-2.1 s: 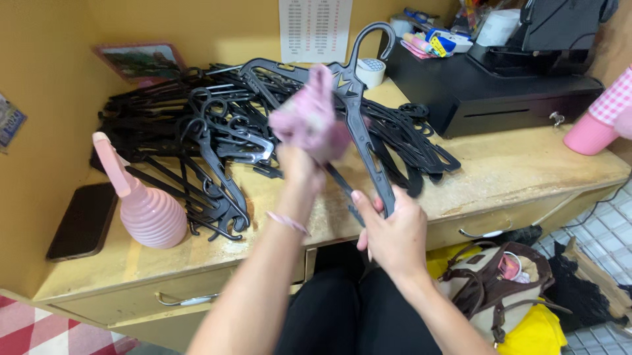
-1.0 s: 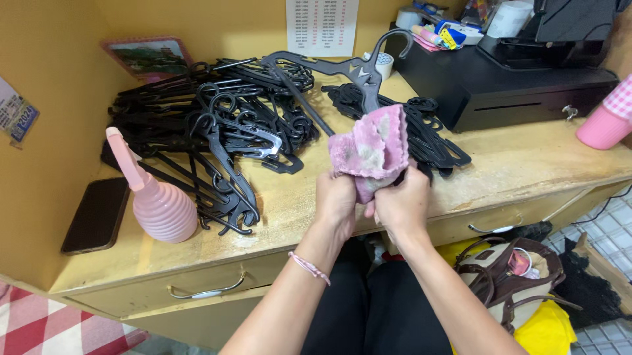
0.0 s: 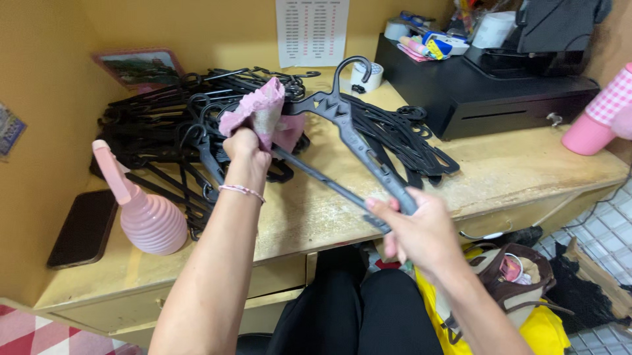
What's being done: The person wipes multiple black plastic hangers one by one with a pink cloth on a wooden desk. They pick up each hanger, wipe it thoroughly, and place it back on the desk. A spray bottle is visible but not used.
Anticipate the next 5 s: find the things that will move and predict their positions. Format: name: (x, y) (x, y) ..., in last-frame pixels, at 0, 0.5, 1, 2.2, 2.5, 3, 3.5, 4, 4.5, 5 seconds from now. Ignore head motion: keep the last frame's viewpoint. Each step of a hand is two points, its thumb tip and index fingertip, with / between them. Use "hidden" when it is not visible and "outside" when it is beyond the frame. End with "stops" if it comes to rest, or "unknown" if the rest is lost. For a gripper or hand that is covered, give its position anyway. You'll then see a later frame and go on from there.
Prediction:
black plastic hanger: (331, 110) (390, 127) (399, 125) (380, 132) (380, 131) (391, 117) (359, 120) (397, 95) (358, 101) (328, 108)
pink cloth: (262, 115) (299, 131) (274, 164) (261, 153) (249, 155) (285, 176) (261, 170) (273, 193) (316, 189) (305, 199)
left hand: (240, 109)/(248, 109) (285, 141)/(291, 130) (267, 152)/(280, 140) (242, 146)/(243, 141) (238, 149)/(237, 144) (265, 150)/(270, 144) (250, 147)/(254, 143) (273, 173)/(279, 166) (298, 164)/(323, 169) (294, 186)/(313, 177)
right hand: (368, 204)/(386, 215) (326, 163)/(333, 181) (334, 168)/(345, 187) (329, 175)/(346, 192) (334, 184)/(352, 201) (349, 167)/(360, 178) (327, 172)/(327, 186) (396, 105)/(385, 119) (399, 114)/(384, 121) (384, 111)/(369, 114)

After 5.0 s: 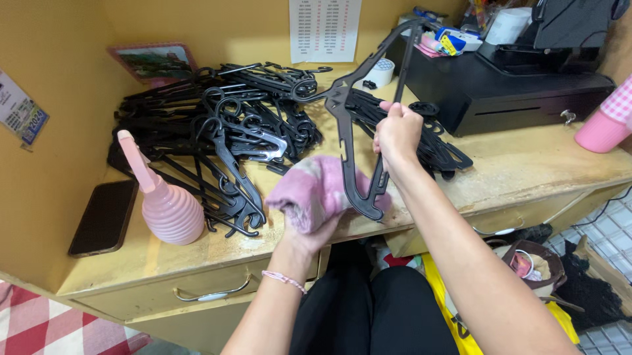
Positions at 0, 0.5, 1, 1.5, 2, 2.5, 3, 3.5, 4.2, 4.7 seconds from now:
black plastic hanger: (342, 101) (341, 101) (343, 89) (360, 76) (350, 66) (310, 104) (320, 113) (350, 99) (353, 90) (339, 188)
pink cloth: (318, 191) (361, 201) (367, 209) (372, 209) (309, 175) (335, 168) (315, 147) (363, 200) (286, 170) (293, 170)
left hand: (307, 178)/(326, 169) (353, 188)/(361, 190) (363, 191)/(368, 186) (364, 197)/(369, 180) (306, 154)/(317, 146) (331, 149)/(335, 142) (314, 137)/(315, 128) (360, 181)/(363, 180) (261, 151)/(287, 151) (290, 159)/(299, 157)
right hand: (398, 104)/(382, 107) (395, 100)/(381, 107) (402, 106)/(386, 111) (416, 103)/(399, 107) (417, 71)/(399, 79) (371, 112)/(356, 121) (377, 130)/(362, 139) (410, 113)/(393, 117) (434, 87)/(414, 99) (388, 142)/(376, 157)

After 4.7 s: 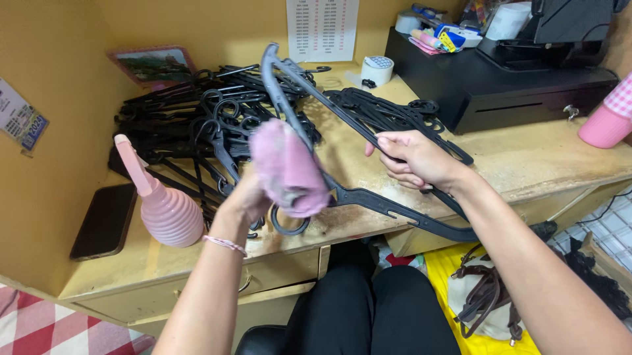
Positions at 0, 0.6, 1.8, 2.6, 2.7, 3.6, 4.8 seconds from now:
black plastic hanger: (334, 187) (329, 171) (353, 131) (354, 126) (354, 126) (373, 114) (350, 113)
pink cloth: (288, 170) (297, 162) (344, 158) (296, 178) (299, 174) (341, 131) (322, 141)
left hand: (286, 159)/(294, 157) (276, 139)/(293, 137) (339, 144)/(341, 137) (304, 160)/(312, 154) (304, 161)/(314, 152) (325, 153)/(321, 125) (315, 140)/(320, 131)
right hand: (382, 140)/(370, 155) (352, 175)/(361, 181) (351, 161)/(354, 156) (355, 147)/(349, 166) (353, 150)/(348, 167) (383, 151)/(381, 157) (361, 140)/(355, 139)

